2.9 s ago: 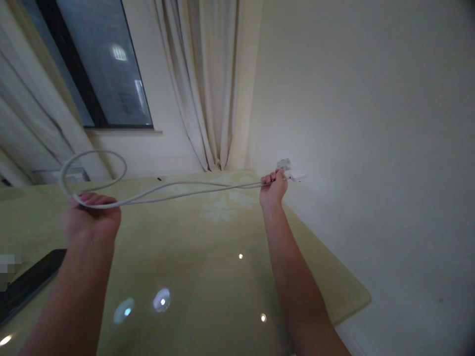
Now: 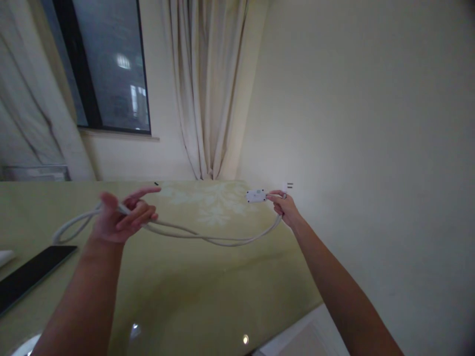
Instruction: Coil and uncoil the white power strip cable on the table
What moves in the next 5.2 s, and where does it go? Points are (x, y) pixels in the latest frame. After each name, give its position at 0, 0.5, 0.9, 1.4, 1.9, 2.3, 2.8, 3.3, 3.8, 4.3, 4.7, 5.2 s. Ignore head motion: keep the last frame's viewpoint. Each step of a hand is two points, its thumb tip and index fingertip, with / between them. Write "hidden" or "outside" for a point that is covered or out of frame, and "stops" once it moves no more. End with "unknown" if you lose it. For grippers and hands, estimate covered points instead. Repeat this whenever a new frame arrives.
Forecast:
white power strip with cable: (186, 233) (227, 243) (214, 227) (166, 212) (176, 224) (171, 214) (164, 205) (194, 205) (208, 222) (213, 212) (213, 213) (201, 211)
left hand: (108, 188)/(149, 187) (197, 215)/(186, 218) (151, 188)/(150, 192) (108, 175)/(97, 188) (149, 175)/(137, 178) (167, 169)/(166, 169) (133, 170)/(109, 163) (174, 199)/(170, 204) (202, 203)/(208, 200) (220, 202)/(210, 197) (211, 188)/(206, 194) (207, 188)/(201, 193)
right hand: (266, 196)/(272, 193) (272, 205)/(275, 203) (273, 200)/(278, 203) (269, 195)/(268, 197) (228, 192)/(230, 194) (200, 190)/(204, 196) (231, 170)/(229, 176) (227, 173)/(224, 175) (219, 175)/(211, 184) (208, 179)/(203, 185) (208, 181)/(205, 187) (199, 186)/(203, 192)

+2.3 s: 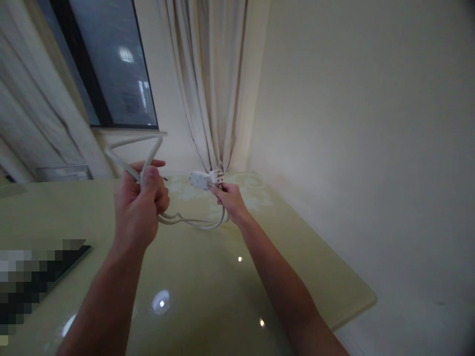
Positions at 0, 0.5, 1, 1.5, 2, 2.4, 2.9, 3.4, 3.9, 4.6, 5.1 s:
white power strip with cable: (174, 217) (166, 208) (201, 204) (216, 225) (221, 214) (222, 215) (208, 211) (197, 200) (193, 205) (237, 211) (247, 220)
left hand: (161, 166)/(162, 167) (126, 169)/(98, 163) (178, 198)/(175, 204) (208, 204)/(216, 200) (229, 202)/(217, 197) (217, 186)/(212, 193) (213, 186)/(208, 191) (186, 176)/(183, 187) (194, 181)/(193, 189) (216, 206)/(215, 220) (235, 195)/(231, 198)
right hand: (207, 187)/(212, 193) (241, 163)/(239, 169) (236, 167)/(233, 169) (226, 170)/(218, 180) (213, 175)/(209, 182) (214, 177)/(212, 184) (204, 184)/(210, 189) (240, 169)/(241, 165) (241, 213)/(248, 178) (220, 191)/(229, 190) (232, 200)/(234, 198)

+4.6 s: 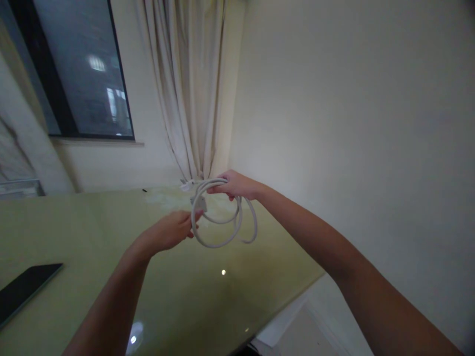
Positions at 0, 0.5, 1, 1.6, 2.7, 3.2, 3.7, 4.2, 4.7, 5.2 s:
white power strip with cable: (219, 211) (228, 217) (224, 221) (230, 205) (227, 203) (209, 219) (197, 232) (215, 200) (236, 178) (191, 190)
left hand: (202, 207)/(200, 221) (217, 198)/(214, 201) unknown
right hand: (205, 194)/(212, 194) (215, 200)/(217, 200) (225, 205)/(227, 207) (240, 197)/(244, 196) (225, 214)/(228, 208) (191, 269)/(193, 256) (204, 224)/(205, 208) (237, 170)/(236, 178) (281, 171)/(281, 173) (226, 185)/(229, 186)

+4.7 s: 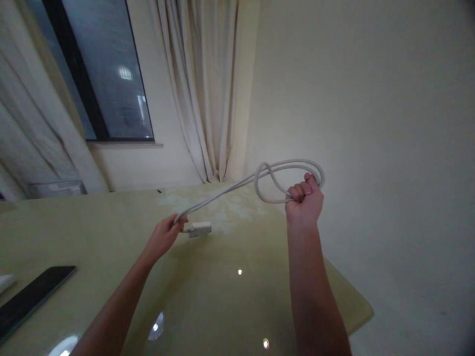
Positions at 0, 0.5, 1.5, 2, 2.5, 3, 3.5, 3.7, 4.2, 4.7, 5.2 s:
white power strip with cable: (249, 182) (196, 196) (211, 198) (184, 239) (200, 234) (172, 219) (170, 219) (174, 223) (176, 228) (169, 234) (170, 237)
left hand: (188, 217)/(183, 227) (149, 192)/(149, 202) (143, 193)/(146, 200) (84, 197)/(87, 199) (181, 200)/(182, 202) (175, 193)/(177, 196) (179, 198)/(171, 196) (175, 200)/(167, 196) (189, 204)/(183, 203) (168, 193)/(154, 201) (171, 195)/(168, 195)
right hand: (306, 174)/(307, 177) (238, 189)/(241, 190) (253, 175)/(251, 184) (308, 159)/(311, 162) (191, 203)/(190, 220) (163, 233)/(171, 239) (189, 204)/(191, 201) (207, 192)/(205, 193) (199, 211)/(190, 190) (200, 218)/(187, 212) (194, 215)/(176, 183)

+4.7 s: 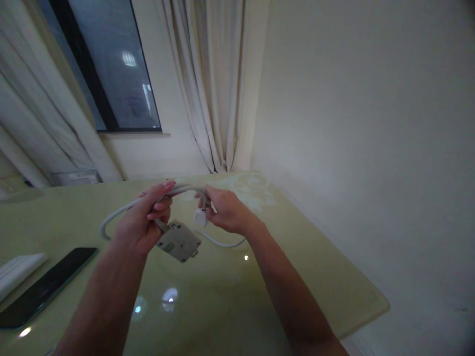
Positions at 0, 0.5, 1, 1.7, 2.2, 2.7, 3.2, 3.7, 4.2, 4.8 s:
white power strip with cable: (180, 222) (182, 225) (177, 230) (189, 227) (211, 237) (228, 237) (250, 243) (255, 197) (243, 238) (225, 213)
left hand: (178, 182)/(165, 189) (182, 184)/(179, 184) (170, 179)/(164, 184) (166, 193)/(177, 198) (209, 197)/(211, 201) (224, 203)/(218, 197) (230, 211)/(228, 212) (131, 189)/(114, 186) (148, 172)/(153, 176) (203, 190)/(191, 217)
right hand: (210, 207)/(197, 201) (205, 204)/(186, 171) (196, 208)/(181, 191) (207, 207)/(205, 201) (248, 170)/(244, 177) (254, 162)/(252, 166) (281, 141)/(280, 146) unknown

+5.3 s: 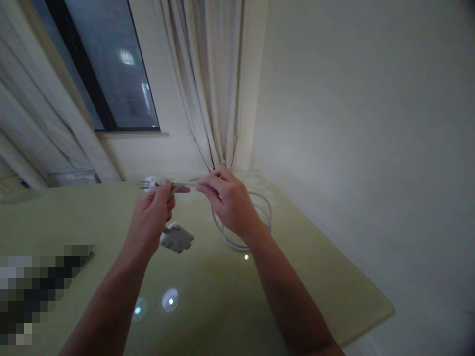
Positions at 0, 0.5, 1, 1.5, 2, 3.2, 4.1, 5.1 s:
white power strip with cable: (208, 208) (219, 219) (220, 211) (214, 206) (210, 215) (215, 213) (234, 203) (209, 213)
left hand: (177, 183)/(183, 196) (196, 200)/(195, 209) (178, 199)/(175, 201) (171, 193)/(173, 170) (198, 219)/(196, 182) (183, 184)/(186, 194) (146, 180)/(151, 190) (197, 199)/(178, 194)
right hand: (197, 187)/(195, 190) (197, 190)/(197, 187) (202, 190)/(207, 187) (195, 211)/(200, 203) (186, 230)/(189, 214) (188, 207)/(188, 208) (302, 171)/(299, 180) (185, 177)/(190, 189)

